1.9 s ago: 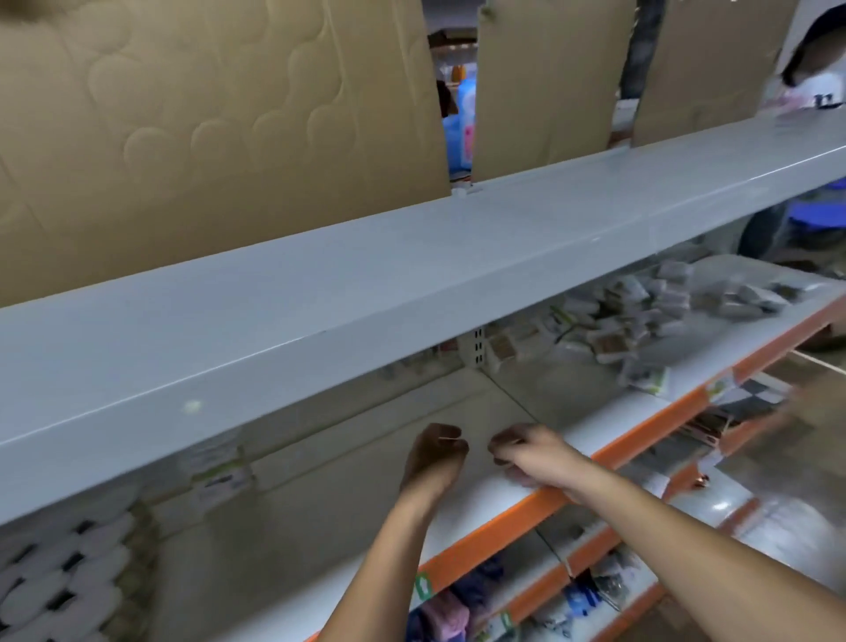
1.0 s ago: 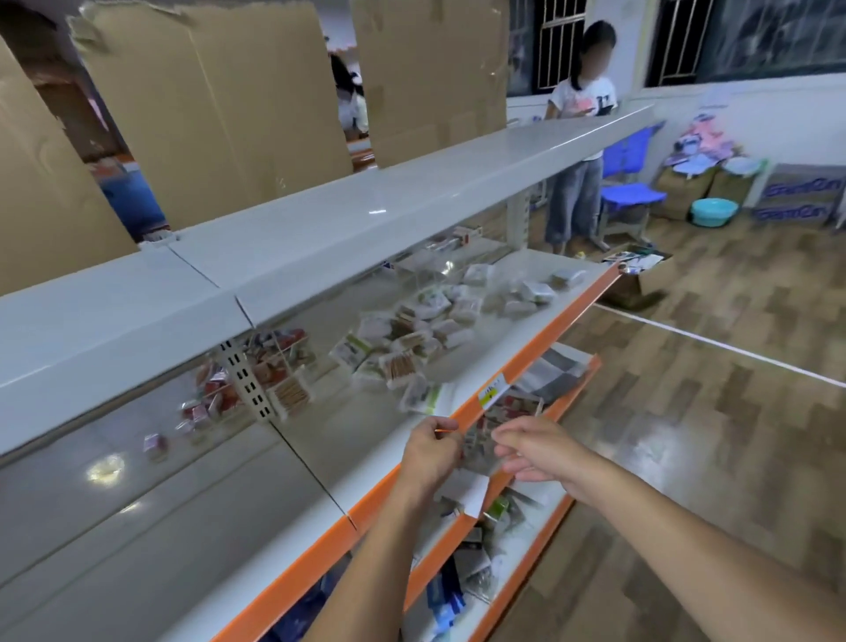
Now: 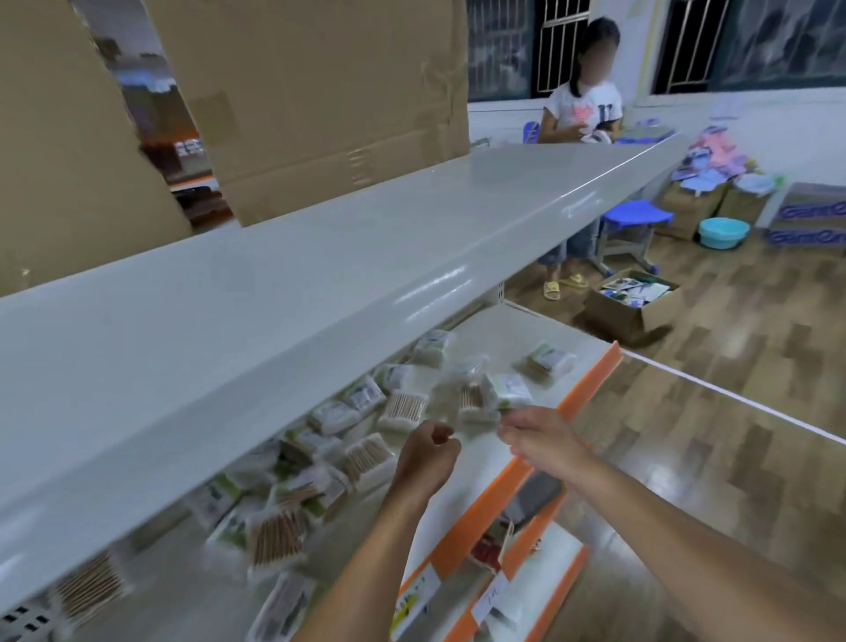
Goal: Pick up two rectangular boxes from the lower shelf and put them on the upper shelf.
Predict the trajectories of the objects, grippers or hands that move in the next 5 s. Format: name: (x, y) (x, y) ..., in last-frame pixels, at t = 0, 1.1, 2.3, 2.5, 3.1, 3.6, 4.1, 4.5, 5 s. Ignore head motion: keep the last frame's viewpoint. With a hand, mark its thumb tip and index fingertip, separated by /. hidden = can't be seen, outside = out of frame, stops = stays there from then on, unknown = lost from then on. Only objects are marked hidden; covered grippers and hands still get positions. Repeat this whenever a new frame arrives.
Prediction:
green-labelled cotton swab pack: (508, 389) (511, 393) (377, 474) (329, 526) outside hidden hidden hidden outside
green-labelled cotton swab pack: (550, 361) (545, 356) (424, 419) (382, 458) outside outside hidden hidden hidden
left hand: (457, 443)/(457, 431) (515, 397)/(485, 388) (374, 478)/(363, 464) (330, 546)/(318, 517) outside unknown
right hand: (496, 430)/(497, 425) (547, 361)/(559, 340) (425, 434)/(415, 423) (382, 475)/(374, 461) outside outside unknown

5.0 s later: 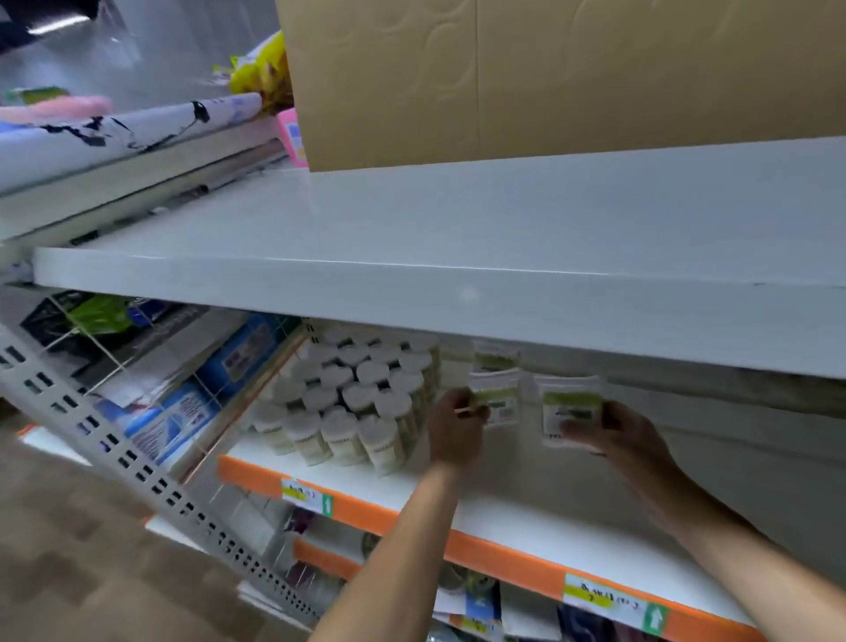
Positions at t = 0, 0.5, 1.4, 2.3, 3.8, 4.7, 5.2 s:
green-labelled cotton swab pack: (571, 410) (544, 409) (486, 384) stops
left hand: (484, 411)/(476, 398) (474, 384)/(472, 365) (467, 417)/(463, 396) (632, 468)/(643, 453) unknown
right hand: (562, 429)/(567, 412) (535, 426)/(550, 413) (478, 401)/(510, 386) (672, 467)/(678, 466) unknown

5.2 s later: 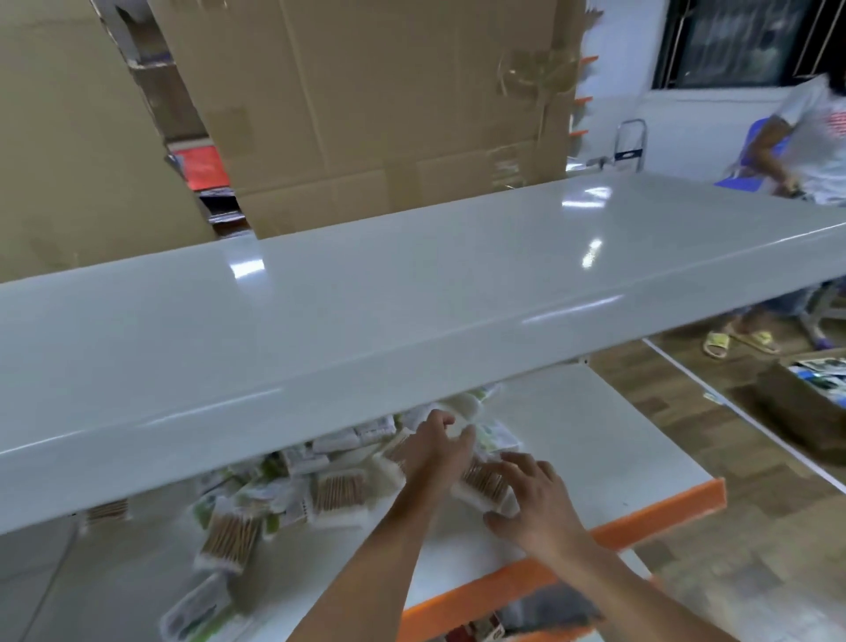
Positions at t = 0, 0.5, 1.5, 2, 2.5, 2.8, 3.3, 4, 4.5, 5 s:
green-labelled cotton swab pack: (496, 438) (486, 435) (443, 438) (409, 459) (326, 497) (248, 561) outside outside outside outside
green-labelled cotton swab pack: (484, 484) (488, 475) (510, 440) (470, 443) (395, 465) (329, 507) (127, 641) outside outside outside
left hand: (473, 423)/(454, 417) (482, 437)/(461, 412) (447, 445)/(444, 422) (407, 462)/(397, 452) (320, 506)/(310, 489) (247, 579)/(217, 559) outside outside outside outside
right hand: (487, 517)/(486, 465) (504, 482)/(489, 466) (510, 462)/(498, 434) (469, 447)/(472, 439) (399, 476)/(397, 461) (329, 525)/(331, 508) outside/(118, 636) outside outside outside

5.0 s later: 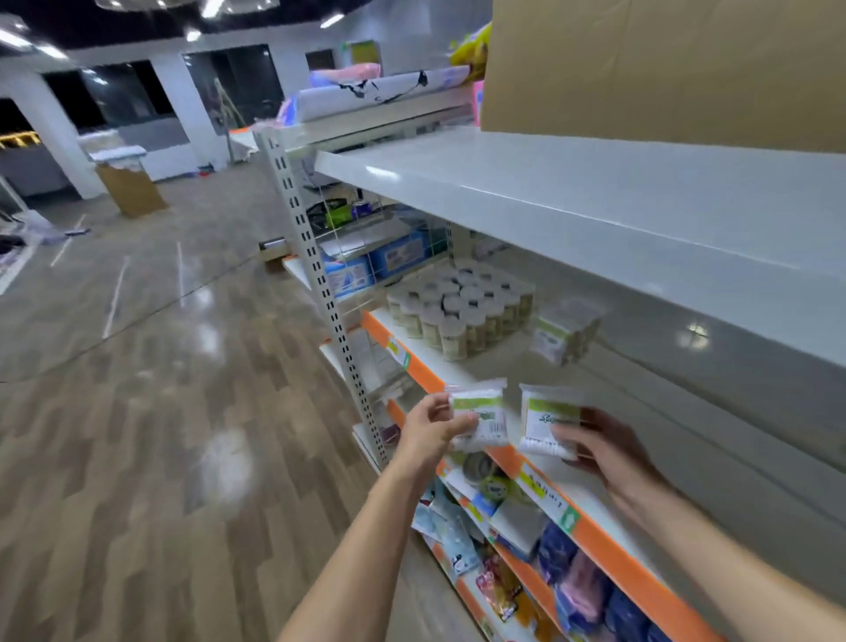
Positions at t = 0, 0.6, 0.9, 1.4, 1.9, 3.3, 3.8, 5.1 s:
green-labelled cotton swab pack: (478, 414) (527, 355) (534, 345) (534, 339) (543, 334) hidden hidden hidden
green-labelled cotton swab pack: (551, 421) (591, 389) (580, 385) (559, 367) (535, 351) (530, 346) stops
left hand: (477, 420)/(464, 405) (524, 356)/(516, 344) (530, 341)/(527, 328) (528, 333)/(527, 322) (506, 355)/(503, 333) (704, 520)/(732, 529) outside unknown
right hand: (552, 430)/(553, 417) (587, 396)/(594, 381) (569, 391)/(584, 381) (550, 374)/(562, 370) (526, 358)/(546, 358) (761, 578)/(765, 573) outside unknown

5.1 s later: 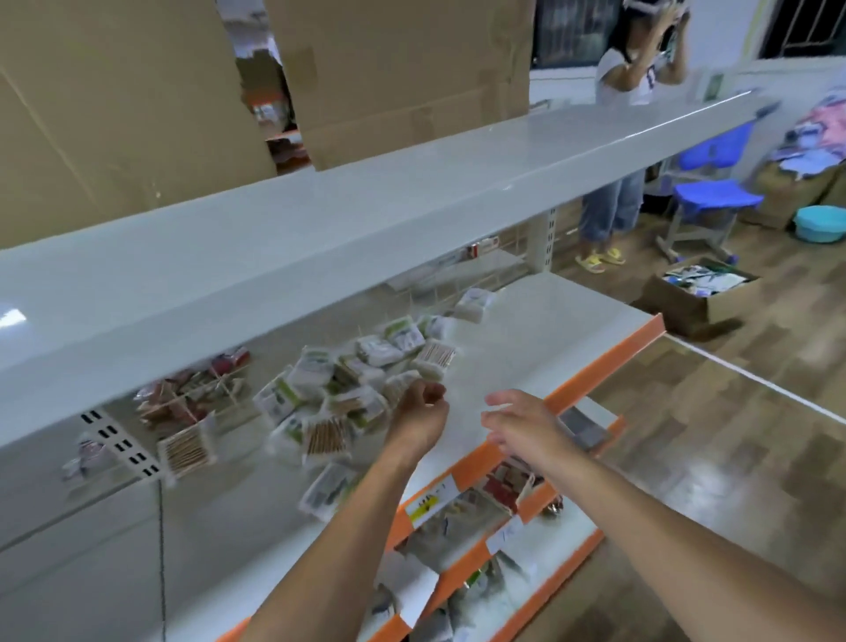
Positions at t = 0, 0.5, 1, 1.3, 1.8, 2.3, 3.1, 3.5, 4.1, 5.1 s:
green-labelled cotton swab pack: (400, 387) (400, 387) (400, 387) (405, 385) (403, 389) (396, 399) (400, 407) (381, 409) (325, 505) outside
green-labelled cotton swab pack: (434, 357) (434, 357) (434, 357) (432, 354) (446, 350) (448, 359) (435, 359) (421, 373) (365, 443) outside
left hand: (440, 400)/(445, 390) (440, 404)/(436, 393) (426, 382)/(395, 380) (432, 388)/(399, 381) (390, 385)/(404, 389) (406, 400)/(394, 395) (410, 408)/(398, 400) (402, 414)/(384, 415) (341, 511)/(323, 511) outside
right hand: (481, 416)/(482, 402) (488, 388)/(480, 370) (460, 382)/(444, 350) (449, 376)/(438, 356) (462, 328)/(453, 355) (456, 345)/(441, 329) (436, 350)/(428, 355) (427, 377)/(416, 376) (369, 448)/(362, 442) outside

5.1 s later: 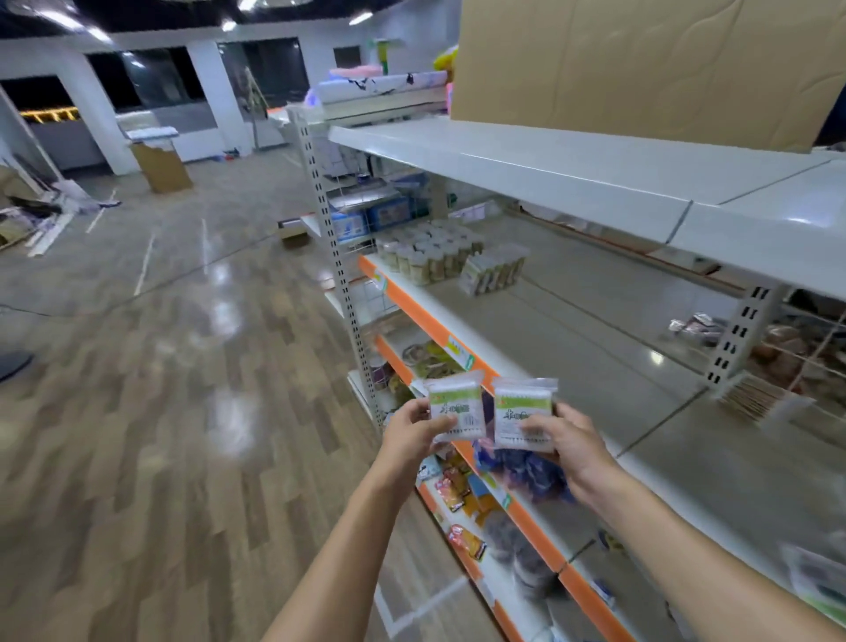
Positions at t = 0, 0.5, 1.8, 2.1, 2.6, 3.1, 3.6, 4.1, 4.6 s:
green-labelled cotton swab pack: (456, 406) (396, 358) (438, 276) (453, 275) (453, 270) (459, 264) hidden hidden hidden
green-labelled cotton swab pack: (524, 413) (453, 357) (465, 285) (472, 290) (467, 289) (453, 277) stops
left hand: (454, 424)/(449, 412) (397, 372)/(393, 365) (439, 283)/(438, 274) (446, 283)/(451, 272) (450, 278)/(454, 265) (437, 282)/(443, 264) (431, 284)/(440, 269) (444, 285)/(453, 275) (501, 330)/(512, 331)
right hand: (520, 425)/(519, 410) (450, 366)/(447, 354) (465, 291)/(467, 288) (471, 299)/(473, 293) (464, 299)/(477, 291) (448, 287)/(460, 288) (450, 287)/(465, 285) (465, 300)/(478, 297) (517, 337)/(519, 336)

